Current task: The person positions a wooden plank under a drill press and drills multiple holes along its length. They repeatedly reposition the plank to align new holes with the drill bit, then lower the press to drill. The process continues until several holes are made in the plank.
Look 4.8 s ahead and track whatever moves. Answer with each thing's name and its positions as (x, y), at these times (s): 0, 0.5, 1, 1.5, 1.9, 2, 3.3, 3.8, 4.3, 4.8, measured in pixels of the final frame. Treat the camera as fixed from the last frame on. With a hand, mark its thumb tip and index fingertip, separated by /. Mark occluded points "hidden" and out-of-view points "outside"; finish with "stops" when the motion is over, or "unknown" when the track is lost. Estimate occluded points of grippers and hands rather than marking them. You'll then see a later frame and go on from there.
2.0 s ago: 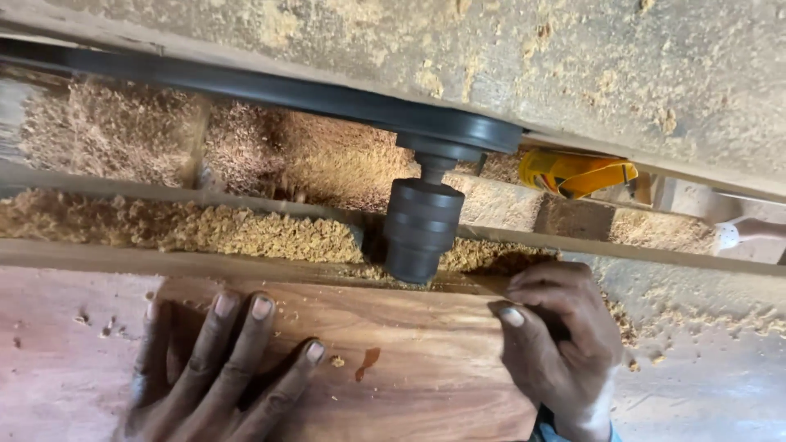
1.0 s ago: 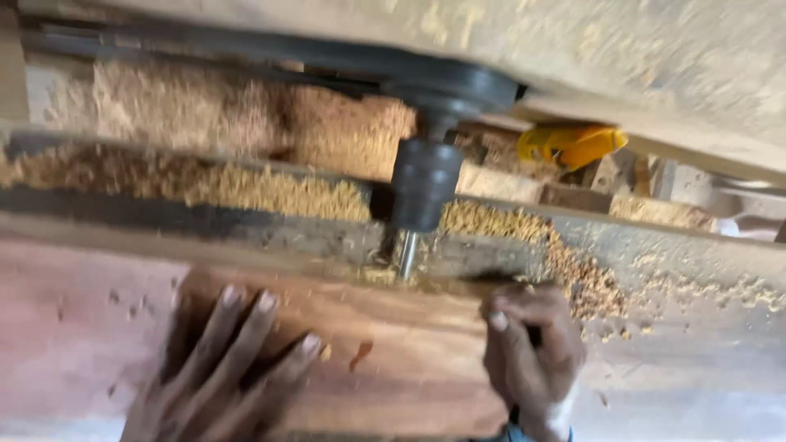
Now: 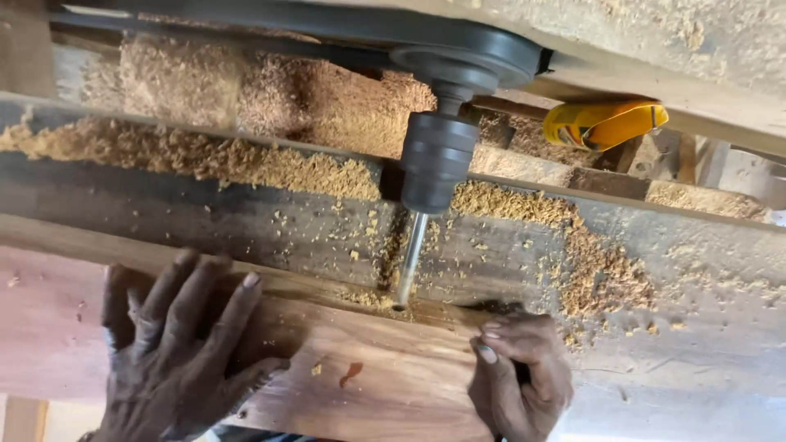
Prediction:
long reddish wooden plank: (258, 349) (265, 351) (269, 337) (272, 335) (267, 332) (266, 329) (256, 351) stops
left hand: (280, 379)/(259, 297) (283, 358)/(250, 287) (283, 349)/(246, 280) (283, 344)/(245, 278) (282, 342)/(245, 276) (282, 342)/(245, 275) (314, 401)/(298, 372) (292, 389)/(296, 372) (289, 385)/(295, 372) (286, 384)/(296, 368)
right hand: (485, 345)/(489, 346) (498, 352)/(508, 352) (505, 339)/(509, 338) (498, 337)/(502, 334) (497, 337)/(502, 336) (496, 335)/(503, 335) (497, 328)/(497, 327) (501, 340)/(497, 328) (501, 333)/(496, 324) (512, 329)/(507, 319)

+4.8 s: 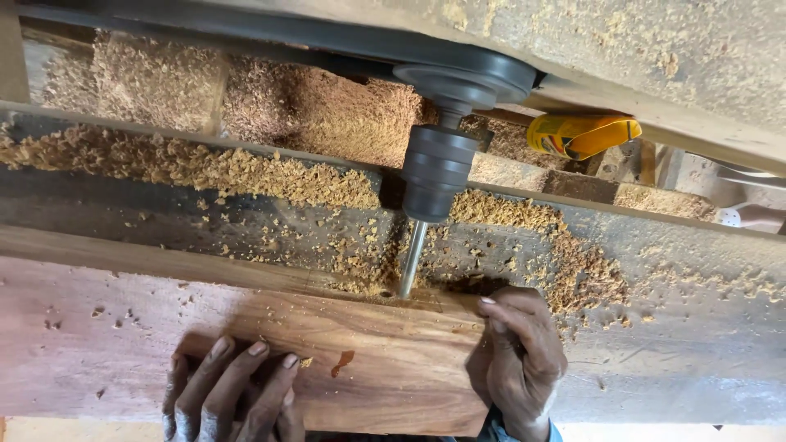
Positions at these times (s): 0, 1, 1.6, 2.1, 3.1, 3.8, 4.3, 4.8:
long reddish wooden plank: (252, 346) (249, 343) (253, 341) (256, 342) (257, 336) (261, 332) (262, 331) (242, 371)
left hand: (282, 381)/(292, 363) (283, 378)/(294, 360) (286, 375)/(295, 359) (286, 374)/(295, 356) (285, 372)/(291, 354) (288, 365)/(294, 349) (285, 365)/(293, 346) (286, 377)/(289, 358)
right hand: (492, 315)/(487, 304) (503, 310)/(500, 297) (510, 306)/(509, 294) (522, 308)/(526, 293) (468, 372)/(492, 375) (488, 370)/(492, 371) (495, 399)/(495, 370) (501, 359)/(530, 314)

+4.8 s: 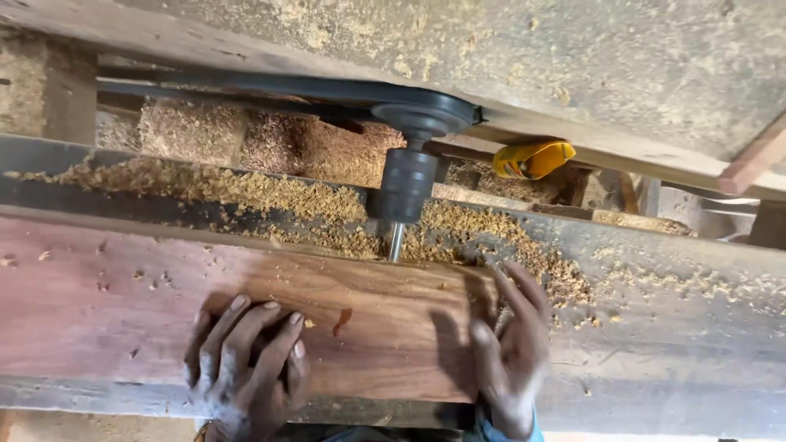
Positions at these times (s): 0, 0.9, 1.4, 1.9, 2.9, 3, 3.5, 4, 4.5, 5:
long reddish wooden plank: (260, 319) (261, 323) (263, 308) (276, 316) (282, 303) (280, 302) (281, 288) (269, 295) (268, 300) (265, 312)
left hand: (294, 335)/(297, 317) (289, 340)/(292, 333) (289, 331)/(295, 319) (297, 333)/(301, 323) (301, 329)/(304, 320) (299, 324)/(306, 315) (298, 311)/(310, 303) (293, 319)/(297, 301) (291, 329)/(298, 309) (289, 340)/(293, 331)
right hand: (473, 320)/(495, 280) (490, 388)/(505, 339) (440, 351)/(509, 342) (502, 394)/(498, 356) (507, 377)/(500, 340) (507, 373)/(499, 339) (508, 342)/(495, 318) (494, 278)/(503, 251) (461, 279)/(463, 272) (460, 294)/(464, 292)

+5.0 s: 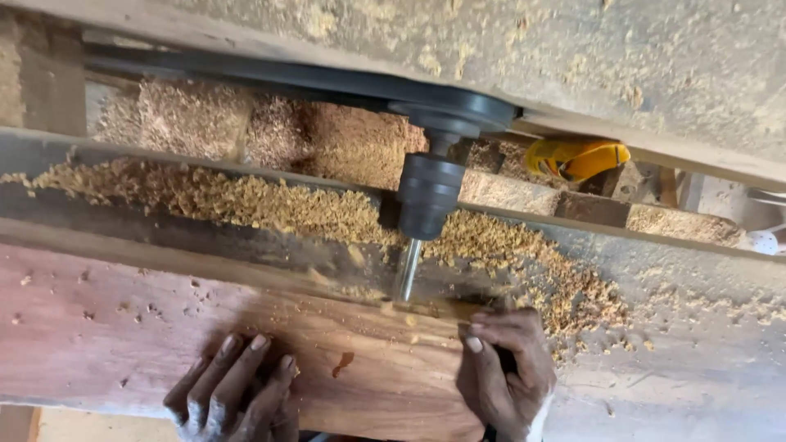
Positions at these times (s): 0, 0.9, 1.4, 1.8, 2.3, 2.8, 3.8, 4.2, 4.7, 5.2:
long reddish wooden plank: (255, 347) (263, 331) (281, 326) (281, 326) (282, 316) (286, 311) (256, 338) (260, 372) (259, 370) (267, 378)
left hand: (284, 373)/(288, 364) (274, 357)/(285, 346) (294, 359)/(294, 333) (287, 332)/(287, 309) (296, 350)/(298, 323) (302, 342)/(308, 326) (294, 359)/(282, 321) (297, 400)/(284, 361) (307, 441)/(297, 368) (315, 441)/(316, 377)
right hand: (473, 328)/(478, 327) (496, 383)/(528, 373) (508, 381)/(514, 370) (502, 372)/(510, 362) (500, 368)/(506, 365) (521, 375)/(510, 354) (460, 317)/(478, 297) (433, 374)/(478, 340) (431, 385)/(474, 350) (436, 396)/(472, 365)

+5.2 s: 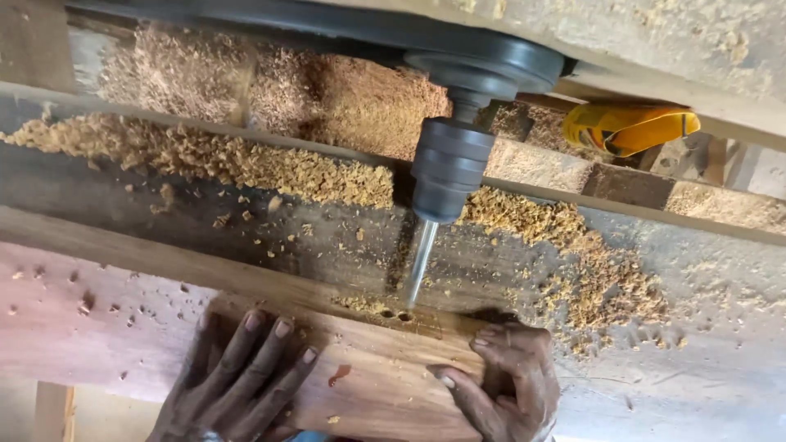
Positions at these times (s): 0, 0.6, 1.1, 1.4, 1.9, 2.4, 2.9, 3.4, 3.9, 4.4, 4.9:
left hand: (306, 410)/(307, 345) (310, 405)/(317, 364) (311, 410)/(321, 359) (300, 395)/(325, 361) (310, 407)/(332, 359) (315, 408)/(330, 354) (316, 391)/(331, 355) (321, 393)/(333, 351) (323, 395)/(338, 356) (324, 414)/(338, 355) (323, 411)/(339, 356)
right hand: (438, 372)/(479, 341) (451, 381)/(475, 354) (449, 362)/(457, 351) (459, 361)/(467, 347) (460, 347)/(476, 340) (456, 343)/(474, 336) (456, 338)/(474, 331) (460, 336)/(476, 329) (457, 336)/(478, 330) (482, 406)/(518, 378) (466, 405)/(476, 399)

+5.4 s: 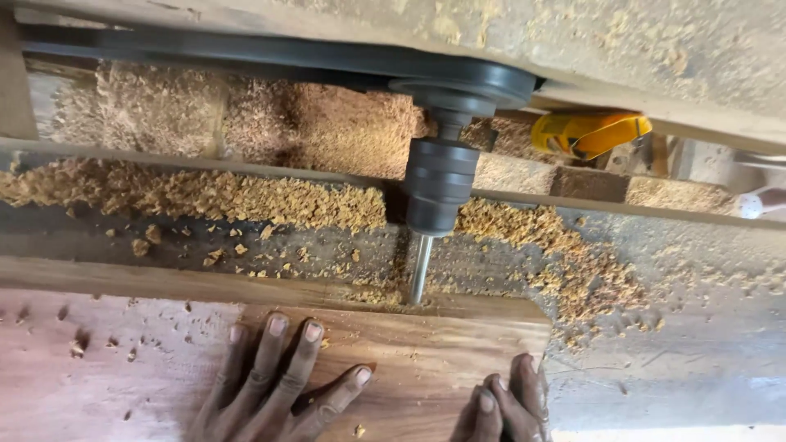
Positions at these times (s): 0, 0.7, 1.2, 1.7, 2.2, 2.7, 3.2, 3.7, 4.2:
long reddish wooden plank: (270, 361) (278, 361) (278, 360) (278, 358) (279, 356) (276, 354) (278, 349) (277, 343) (277, 335)
left hand: (342, 423)/(358, 362) (333, 415)/(359, 359) (331, 406)/(357, 358) (341, 412)/(357, 357) (351, 422)/(361, 357) (349, 421)/(358, 351) (346, 411)/(362, 347) (354, 406)/(362, 338) (349, 407)/(364, 330)
right hand: (494, 395)/(501, 382) (503, 389)/(505, 380) (507, 387)/(507, 376) (508, 385)/(507, 375) (507, 382)/(507, 372) (508, 376)/(509, 368) (510, 372)/(512, 365) (521, 358)/(523, 348) (532, 343)/(531, 331)

